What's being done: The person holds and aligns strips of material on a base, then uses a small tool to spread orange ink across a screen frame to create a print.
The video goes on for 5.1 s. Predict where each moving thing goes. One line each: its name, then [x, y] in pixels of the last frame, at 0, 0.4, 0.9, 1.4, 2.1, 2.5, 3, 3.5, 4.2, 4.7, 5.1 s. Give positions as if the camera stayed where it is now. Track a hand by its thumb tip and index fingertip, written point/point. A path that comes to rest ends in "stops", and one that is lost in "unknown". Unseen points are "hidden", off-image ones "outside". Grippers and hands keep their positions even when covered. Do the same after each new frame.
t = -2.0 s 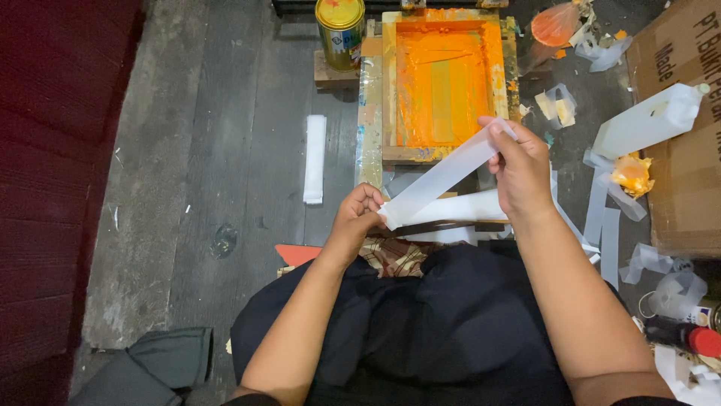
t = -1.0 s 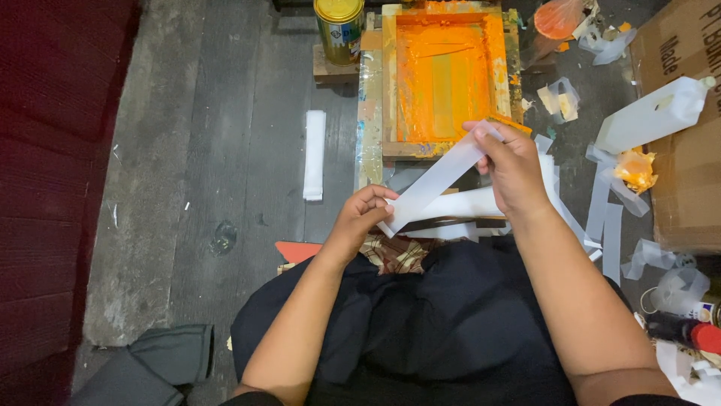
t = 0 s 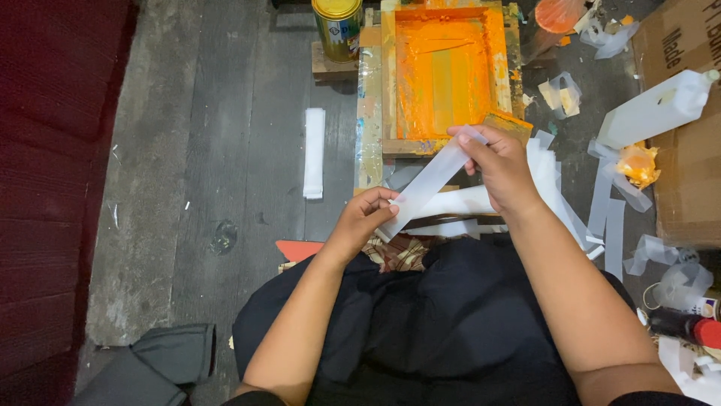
translucent white plastic strip: [429, 183] [430, 181] [413, 196] [409, 203] [431, 179] [436, 174] [439, 172] [437, 174] [421, 195] [422, 193] [416, 188]
left hand: [396, 209]/[401, 199] [398, 210]/[403, 200] [400, 210]/[403, 206] [405, 219]/[411, 224] [404, 217]/[410, 221] [403, 217]/[409, 221] [403, 217]/[409, 223] [404, 217]/[410, 223] [404, 220]/[410, 224] [405, 217]/[411, 222] [400, 213]/[408, 213]
right hand: [461, 137]/[453, 129] [463, 136]/[456, 128] [437, 153]/[430, 145] [432, 157]/[424, 148] [462, 132]/[456, 122] [473, 125]/[468, 115] [475, 127]/[471, 114] [461, 139]/[470, 110] [456, 139]/[461, 116] [455, 139]/[458, 121] [447, 152]/[449, 158]

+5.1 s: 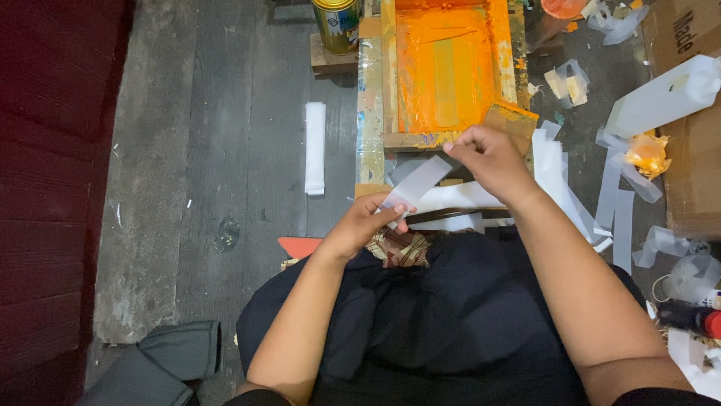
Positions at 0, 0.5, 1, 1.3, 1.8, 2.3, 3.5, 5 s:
translucent white plastic strip: [419, 184] [408, 176] [437, 158] [439, 166] [411, 199] [426, 172] [424, 192] [430, 178]
left hand: [403, 210]/[411, 210] [399, 203]/[408, 202] [408, 216]/[417, 214] [412, 226]/[421, 221] [413, 220]/[418, 220] [408, 215]/[416, 215] stops
right hand: [450, 146]/[453, 153] [427, 164]/[427, 186] [448, 139]/[447, 145] [462, 127]/[459, 131] [426, 167]/[423, 156] [447, 141]/[445, 140] [450, 139]/[442, 125] [443, 139]/[441, 139]

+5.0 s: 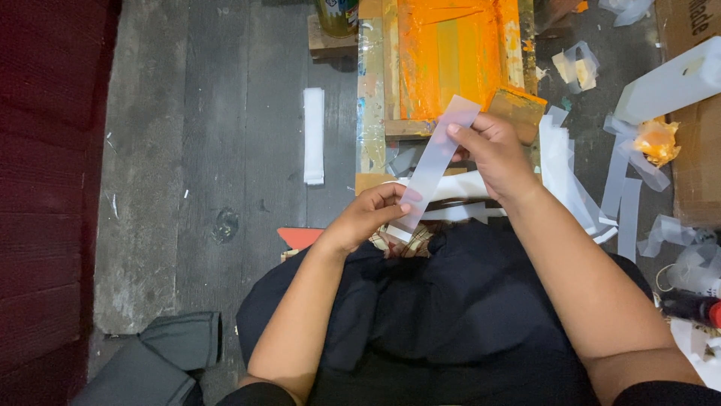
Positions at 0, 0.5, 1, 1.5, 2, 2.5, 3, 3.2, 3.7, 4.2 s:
right hand: [447, 126]/[444, 126] [440, 133]/[438, 130] [438, 135]/[437, 132] [441, 133]/[438, 131] [440, 135]/[439, 133] [439, 134]/[439, 133] [436, 139]/[435, 136] stops

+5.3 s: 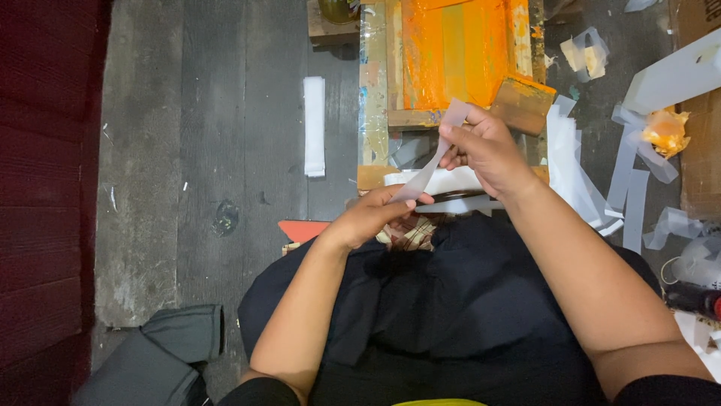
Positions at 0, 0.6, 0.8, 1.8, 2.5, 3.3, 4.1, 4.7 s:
translucent white plastic strip: [431, 165] [431, 154] [431, 152] [425, 157] [362, 142] [286, 106] [313, 121] [313, 126]
left hand: [414, 205]/[428, 204] [405, 189]/[415, 208] [397, 181]/[413, 206] [403, 195]/[401, 191] [302, 189]/[307, 168] [264, 157]/[261, 149] [313, 155]/[307, 152] [288, 146]/[281, 129]
right hand: [440, 127]/[440, 126] [454, 115]/[449, 122] [453, 117]/[451, 121] [452, 120]/[450, 119] [405, 120]/[407, 106] [283, 58]/[272, 52] [303, 107]/[298, 77] [391, 165]/[380, 103]

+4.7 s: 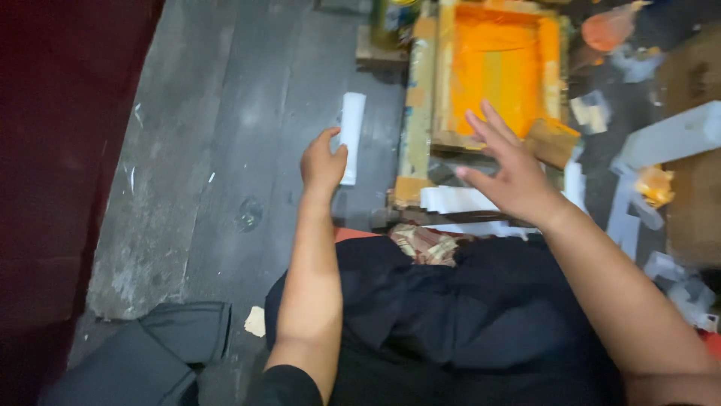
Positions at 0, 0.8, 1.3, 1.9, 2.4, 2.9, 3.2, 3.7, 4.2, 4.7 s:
translucent white plastic strip: hidden [479, 204] [479, 204] [483, 200] [497, 185] [511, 154] [514, 165] [519, 171] [470, 152] [461, 159]
left hand: [343, 146]/[337, 130] [453, 218]/[453, 193] [454, 216]/[449, 192] [444, 208]/[450, 197] [451, 180]/[450, 179] [430, 152]/[436, 155] [440, 157]/[444, 159] [466, 178]/[462, 162] [408, 154]/[411, 141] [419, 148]/[422, 132]
right hand: [462, 172]/[466, 116] [505, 222]/[500, 191] [513, 220]/[509, 196] [515, 214]/[512, 194] [545, 188]/[538, 177] [558, 151]/[552, 145] [501, 170]/[491, 158] [488, 172]/[477, 165] [540, 145]/[535, 139] [523, 156]/[521, 144]

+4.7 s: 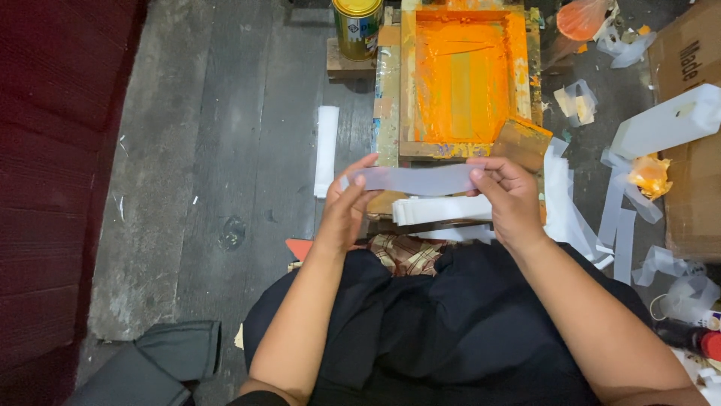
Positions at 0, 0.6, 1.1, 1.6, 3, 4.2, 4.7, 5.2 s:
translucent white plastic strip: [412, 180] [413, 174] [391, 211] [386, 196] [423, 165] [430, 162] [431, 165] [432, 169]
left hand: [362, 176]/[372, 156] [364, 196]/[389, 176] [418, 211]/[428, 177] [387, 189]/[411, 180] [357, 175]/[357, 173] [364, 177]/[362, 163] stops
right hand: [474, 172]/[474, 159] [485, 167]/[484, 154] [430, 212]/[427, 198] [449, 193]/[446, 181] [490, 165]/[488, 163] [495, 166]/[497, 158] [488, 167]/[497, 155] [486, 168]/[504, 146]

